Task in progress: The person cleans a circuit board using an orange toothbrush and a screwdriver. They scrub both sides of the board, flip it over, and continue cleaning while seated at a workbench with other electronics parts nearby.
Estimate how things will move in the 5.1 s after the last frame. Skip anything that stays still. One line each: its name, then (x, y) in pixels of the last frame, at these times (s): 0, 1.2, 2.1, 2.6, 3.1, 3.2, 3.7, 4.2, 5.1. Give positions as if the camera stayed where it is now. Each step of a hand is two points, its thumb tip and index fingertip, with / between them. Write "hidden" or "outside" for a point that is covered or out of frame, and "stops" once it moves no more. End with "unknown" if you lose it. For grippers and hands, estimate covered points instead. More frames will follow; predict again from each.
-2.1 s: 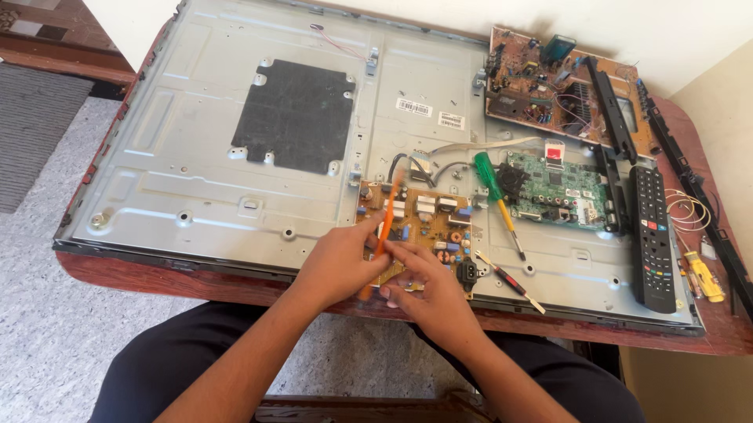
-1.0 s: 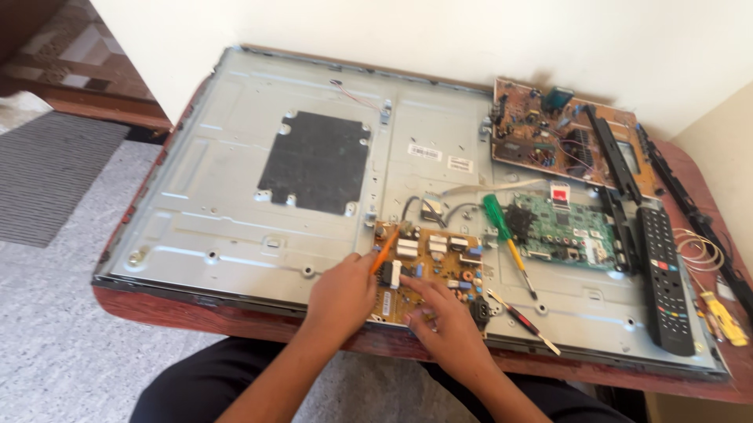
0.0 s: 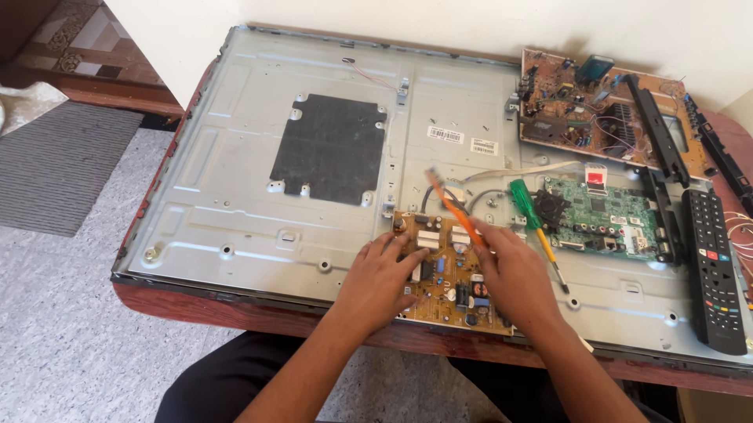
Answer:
orange toothbrush: (464, 219) (452, 245) (460, 248) (446, 251) (418, 247) (412, 243) (410, 254) (418, 253) (412, 254)
left hand: (418, 303)/(423, 250) (402, 280)/(420, 249) (400, 284)/(418, 250) (402, 284)/(420, 247) (401, 284)/(393, 232) (399, 283)/(394, 231) stops
right hand: (479, 246)/(474, 217) (478, 266)/(462, 246) (476, 265)/(459, 245) (461, 265)/(449, 246) (428, 284)/(428, 247) (420, 285)/(424, 247) (423, 302)/(425, 262) (427, 294)/(429, 258) (425, 300)/(423, 259)

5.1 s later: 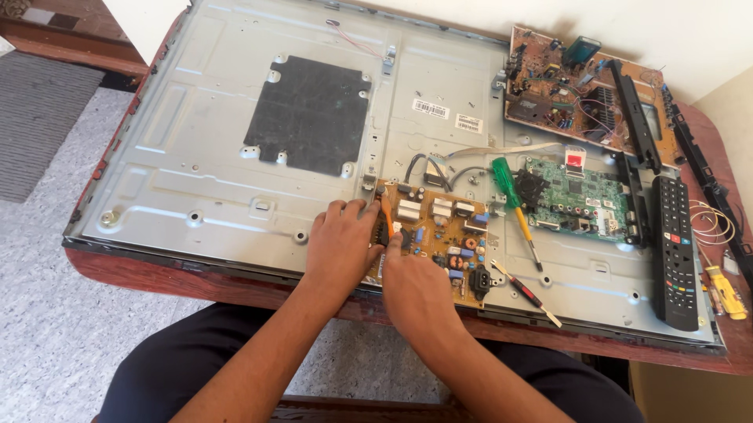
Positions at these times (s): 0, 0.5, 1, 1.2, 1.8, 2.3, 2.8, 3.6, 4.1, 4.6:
orange toothbrush: (391, 228) (396, 239) (404, 241) (425, 231) (414, 222) (418, 226) (441, 222) (455, 228) (463, 215) (465, 216)
right hand: (403, 274)/(402, 234) (407, 281)/(409, 241) (419, 273)/(411, 234) (444, 250)/(430, 227) (438, 227)/(424, 216) (436, 229)/(421, 216) (452, 227)/(440, 214) (473, 242)/(460, 225) (483, 229)/(474, 214) (482, 227)/(473, 216)

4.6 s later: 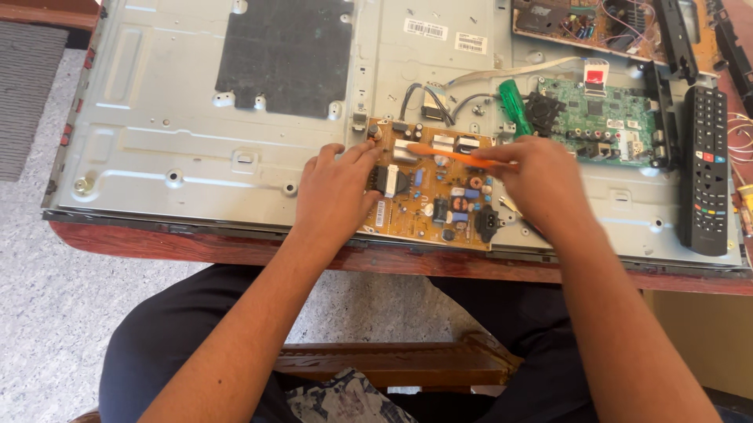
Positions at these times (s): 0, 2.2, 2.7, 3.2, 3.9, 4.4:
orange toothbrush: (466, 159) (482, 148) (504, 148) (479, 153) (487, 168) (463, 165)
right hand: (485, 169)/(474, 158) (502, 171)/(496, 144) (524, 168)/(518, 140) (505, 167)/(493, 145) (503, 182)/(493, 162) (486, 180)/(477, 161)

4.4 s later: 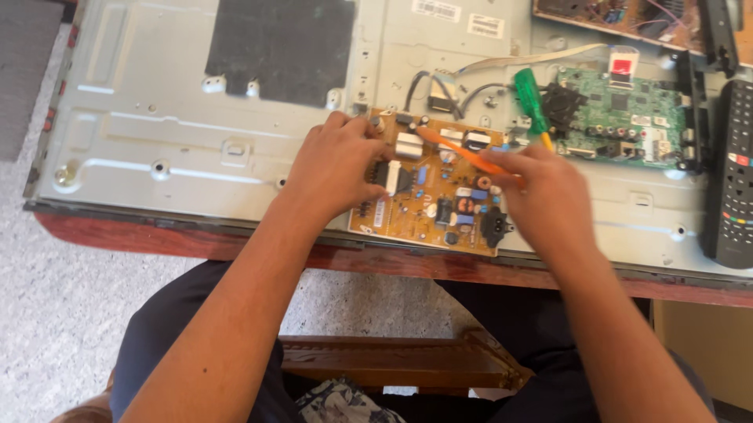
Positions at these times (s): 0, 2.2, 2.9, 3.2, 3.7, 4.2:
orange toothbrush: (471, 157) (474, 181) (438, 173) (441, 172) (451, 155) (450, 160)
right hand: (495, 174)/(486, 153) (502, 203)/(490, 182) (463, 185)/(446, 169) (474, 181)/(457, 168) (474, 173)/(457, 156) (485, 178)/(454, 159)

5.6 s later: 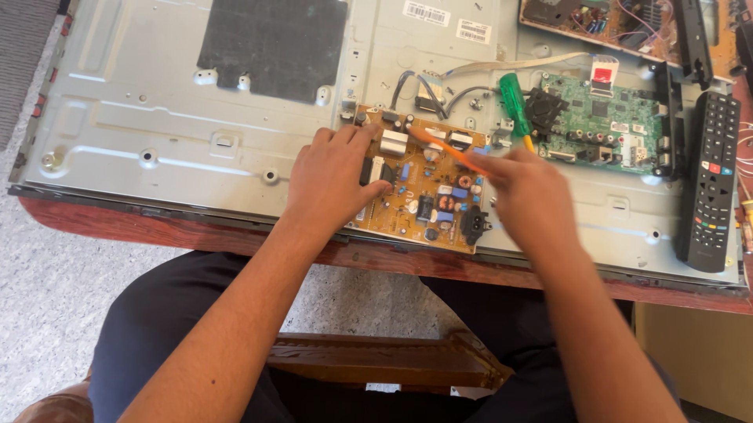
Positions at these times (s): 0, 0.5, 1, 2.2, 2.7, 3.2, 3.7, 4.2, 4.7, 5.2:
orange toothbrush: (461, 157) (458, 157) (460, 198) (413, 186) (419, 193) (418, 184) (424, 177) (420, 180) (435, 212) (466, 202)
left hand: (386, 190)/(373, 123) (385, 191)/(371, 124) (380, 192)/(369, 135) (379, 190)/(368, 137) (380, 189)/(370, 139) (388, 188)/(377, 131) (387, 186)/(379, 136) stops
right hand: (495, 178)/(477, 157) (496, 180)/(475, 159) (492, 214)/(474, 196) (424, 237)/(423, 194) (425, 231)/(424, 190) (426, 231)/(425, 187) (436, 222)/(431, 175) (432, 227)/(427, 178) (464, 238)/(430, 206) (484, 205)/(453, 196)

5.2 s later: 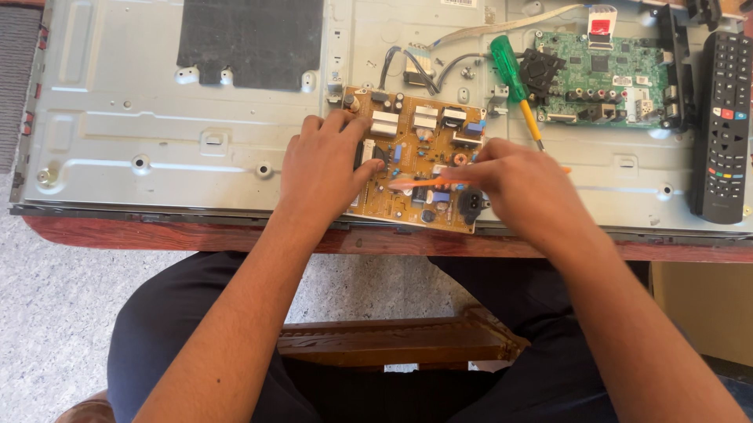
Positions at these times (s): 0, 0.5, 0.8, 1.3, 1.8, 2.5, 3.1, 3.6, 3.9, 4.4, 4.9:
orange toothbrush: (461, 180) (460, 179) (447, 189) (417, 200) (405, 210) (437, 212) (424, 192) (424, 212) (440, 217) (489, 200) (496, 208)
left hand: (379, 168)/(364, 122) (380, 169)/(362, 126) (380, 170)/(361, 128) (379, 171)/(360, 126) (379, 170)/(362, 125) (379, 172)/(360, 128) (371, 159)/(360, 125) (367, 186)/(361, 134) stops
right hand: (480, 180)/(448, 175) (485, 176)/(451, 170) (470, 192)/(445, 183) (449, 207)/(418, 194) (438, 225)/(400, 200) (471, 221)/(425, 201) (456, 200)/(427, 183) (443, 221)/(411, 204) (469, 225)/(430, 206) (506, 214)/(483, 199) (522, 215)/(491, 201)

